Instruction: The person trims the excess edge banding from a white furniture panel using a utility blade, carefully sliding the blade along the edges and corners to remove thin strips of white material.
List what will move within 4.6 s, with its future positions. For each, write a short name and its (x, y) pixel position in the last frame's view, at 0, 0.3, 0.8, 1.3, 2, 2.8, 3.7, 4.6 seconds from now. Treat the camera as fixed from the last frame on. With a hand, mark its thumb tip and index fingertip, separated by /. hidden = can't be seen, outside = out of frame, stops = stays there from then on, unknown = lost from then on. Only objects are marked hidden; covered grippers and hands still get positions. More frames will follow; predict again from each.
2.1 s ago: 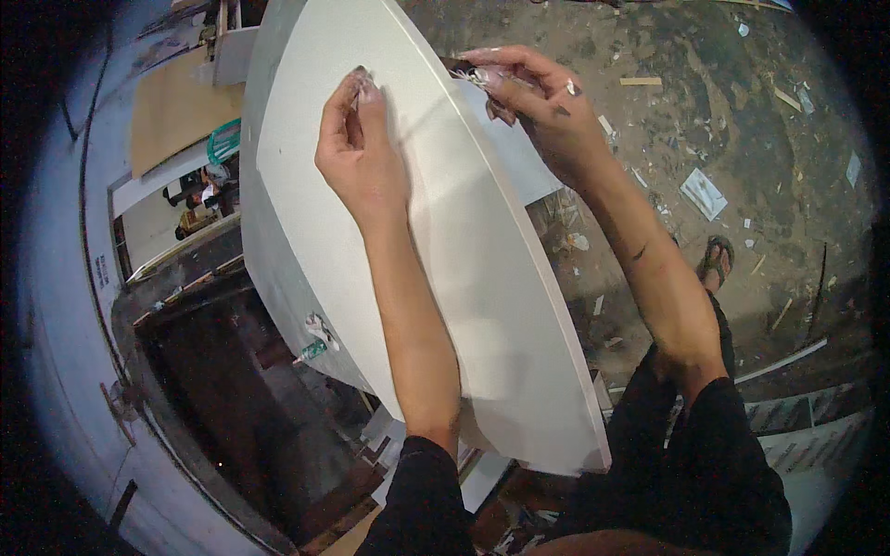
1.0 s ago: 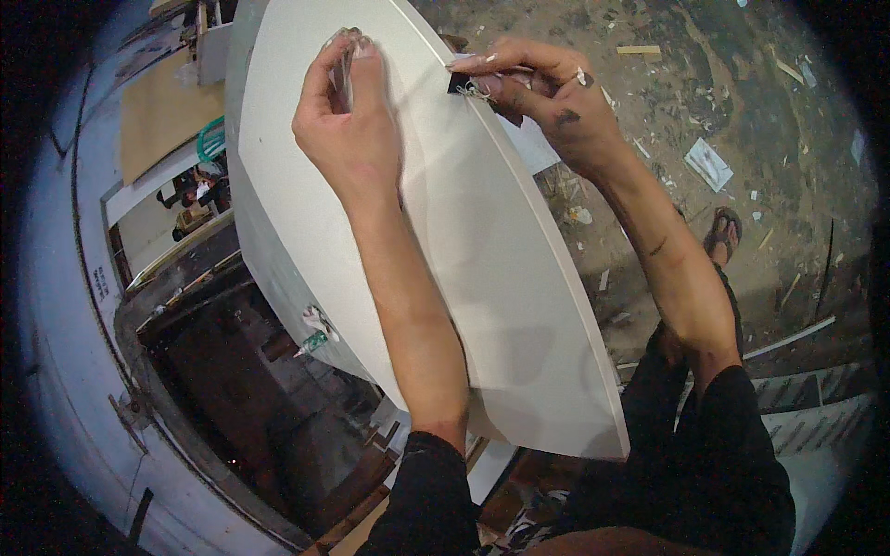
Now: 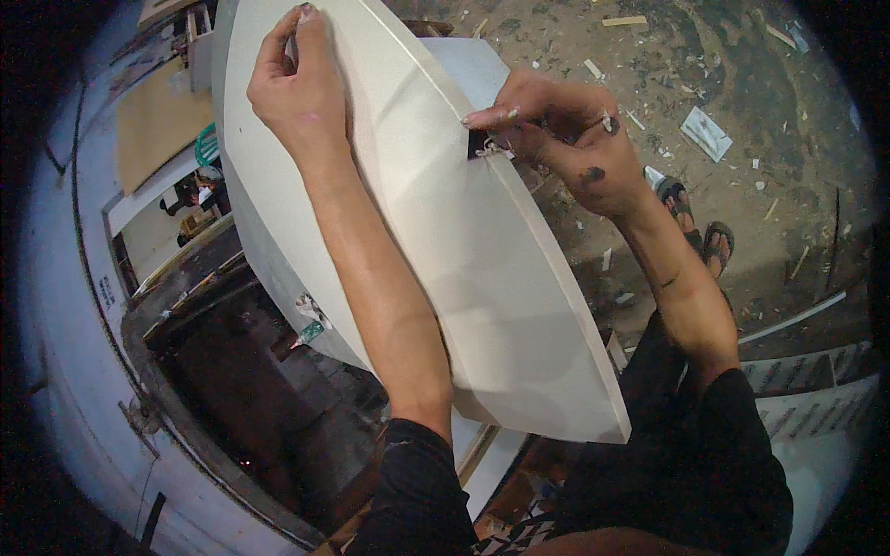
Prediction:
black utility blade: (483, 143) (505, 185) (547, 251) (566, 301) (547, 234) (580, 324) (605, 393) (614, 405)
left hand: (308, 15)/(302, 11) (309, 14)/(300, 13) (316, 7)/(299, 7) (300, 9)/(283, 2) (418, 100)/(341, 56) (391, 85)/(328, 53) (359, 70)/(304, 43) (368, 67)/(313, 38)
right hand: (498, 138)/(475, 125) (519, 176)/(501, 164) (558, 235)/(546, 234) (580, 288)/(568, 279) (557, 237)/(538, 215) (589, 314)/(584, 316) (615, 382)/(611, 383) (620, 398)/(614, 396)

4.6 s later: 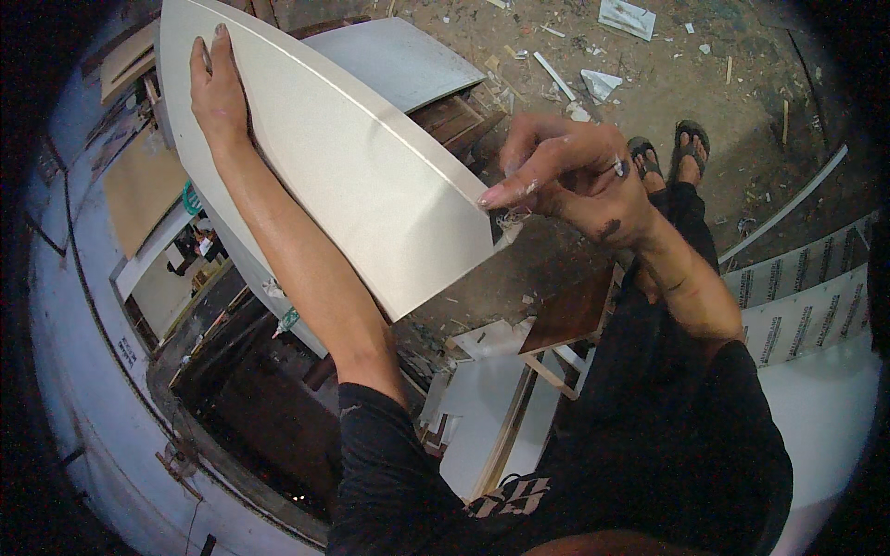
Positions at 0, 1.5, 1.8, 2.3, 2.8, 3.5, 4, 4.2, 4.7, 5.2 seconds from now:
black utility blade: (506, 221) (437, 398) (372, 343) hidden hidden outside stops
left hand: (221, 37)/(199, 40) (474, 407)/(380, 301) (383, 293)/(292, 86) unknown
right hand: (514, 209)/(494, 201) (463, 426)/(437, 378) (529, 473)/(203, 17) unknown

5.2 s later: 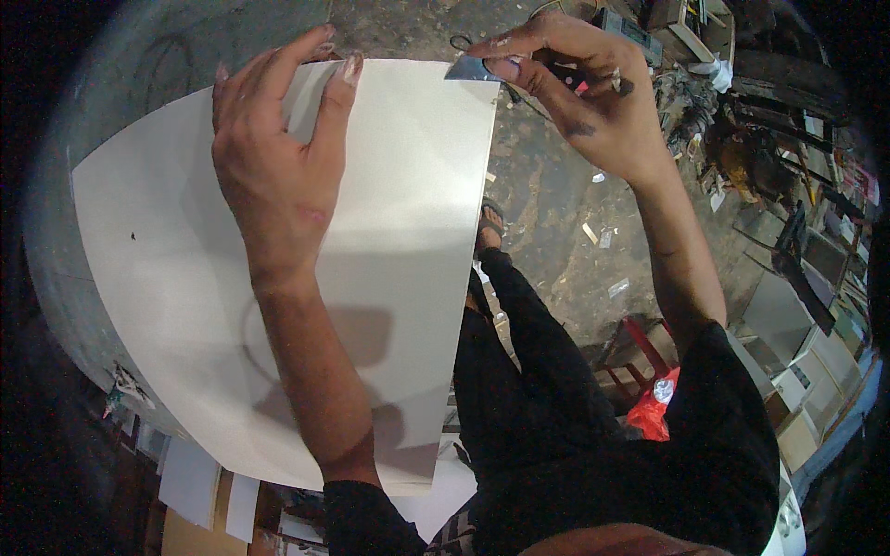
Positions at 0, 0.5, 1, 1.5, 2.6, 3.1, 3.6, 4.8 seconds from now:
black utility blade: (483, 68) (485, 113) (488, 73) (485, 131) (483, 212) (474, 269) (511, 189) (538, 268)
left hand: (349, 73)/(327, 40) (341, 75)/(326, 35) (351, 63)/(331, 28) (339, 63)/(309, 39) (362, 49)/(330, 16) (364, 23)/(329, 1) (373, 27)/outside (376, 181)/(337, 139)
right hand: (515, 67)/(500, 65) (513, 112)/(493, 105) (517, 72)/(498, 66) (510, 129)/(490, 117) (520, 205)/(493, 202) (506, 265)/(480, 264) (539, 197)/(529, 173) (499, 286)/(498, 279)

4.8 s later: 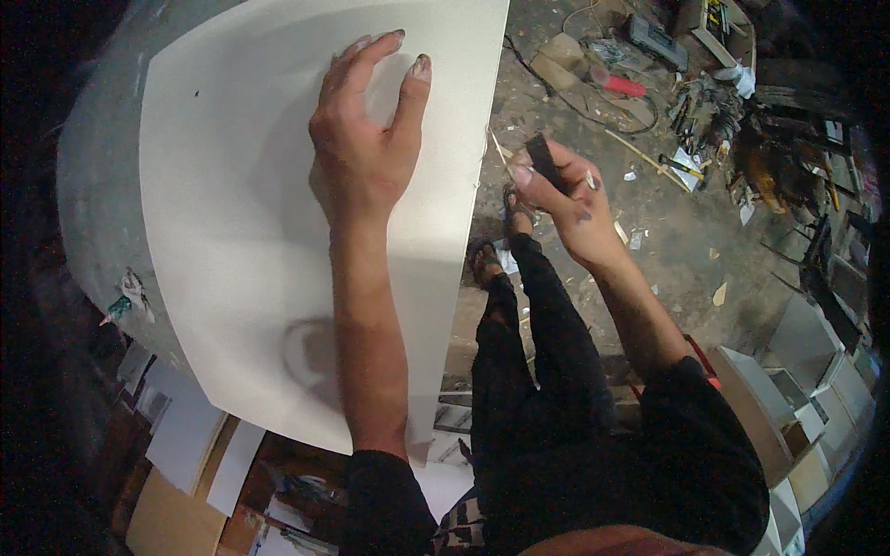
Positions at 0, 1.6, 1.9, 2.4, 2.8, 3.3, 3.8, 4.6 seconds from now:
black utility blade: (545, 163) (611, 224) (550, 164) (539, 196) (567, 211) (571, 196) (556, 192) (480, 183)
left hand: (419, 67)/(396, 42) (474, 94)/(434, 38) (477, 105)/(440, 36) (484, 128)/(445, 37) (475, 109)/(439, 37) (480, 111)/(438, 36) (459, 88)/(419, 38) (440, 92)/(412, 47)
right hand: (511, 173)/(512, 175) (569, 221)/(569, 208) (504, 169)/(502, 148) (500, 197)/(513, 212) (531, 213)/(539, 213) (583, 196)/(563, 200) (561, 193)/(557, 178) (499, 195)/(491, 177)

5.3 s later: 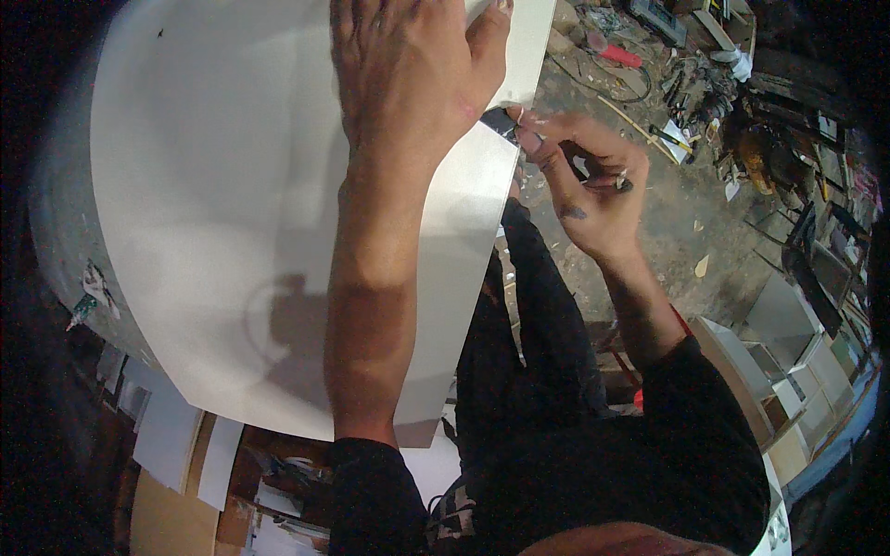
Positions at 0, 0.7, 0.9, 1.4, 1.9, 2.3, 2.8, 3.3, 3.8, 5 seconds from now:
black utility blade: (509, 126) (516, 124) (510, 129) (504, 128) (578, 152) (598, 178) (526, 103) (511, 134) (507, 128) (500, 147)
left hand: (495, 1)/outside outside outside outside (496, 2)/outside outside outside outside stops
right hand: (541, 141)/(520, 129) (538, 137)/(527, 117) (534, 143)/(521, 131) (532, 139)/(515, 120) (592, 151)/(594, 112) (610, 185)/(609, 150) (556, 105)/(533, 89) (535, 122)/(507, 113) (529, 123)/(505, 113) (532, 138)/(506, 138)

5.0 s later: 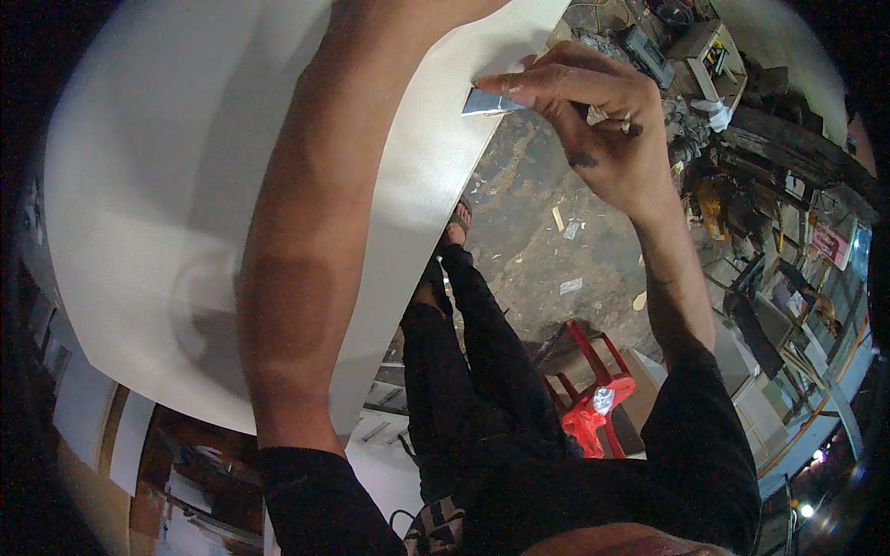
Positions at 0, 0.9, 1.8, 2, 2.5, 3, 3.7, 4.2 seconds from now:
black utility blade: (495, 103) (511, 76) (634, 279) (614, 316) (580, 365) (585, 345) (603, 318) (611, 323)
left hand: outside outside (608, 31)/outside (502, 111)/(528, 5) (468, 79)/(460, 37) (528, 81)/(512, 68) (538, 74)/(511, 58) (560, 62)/outside
right hand: (532, 103)/(507, 91) (539, 79)/(516, 57) (622, 272)/(619, 267) (610, 319)/(611, 312) (581, 365)/(579, 362) (588, 345)/(590, 342) (602, 314)/(602, 312) (610, 324)/(606, 322)

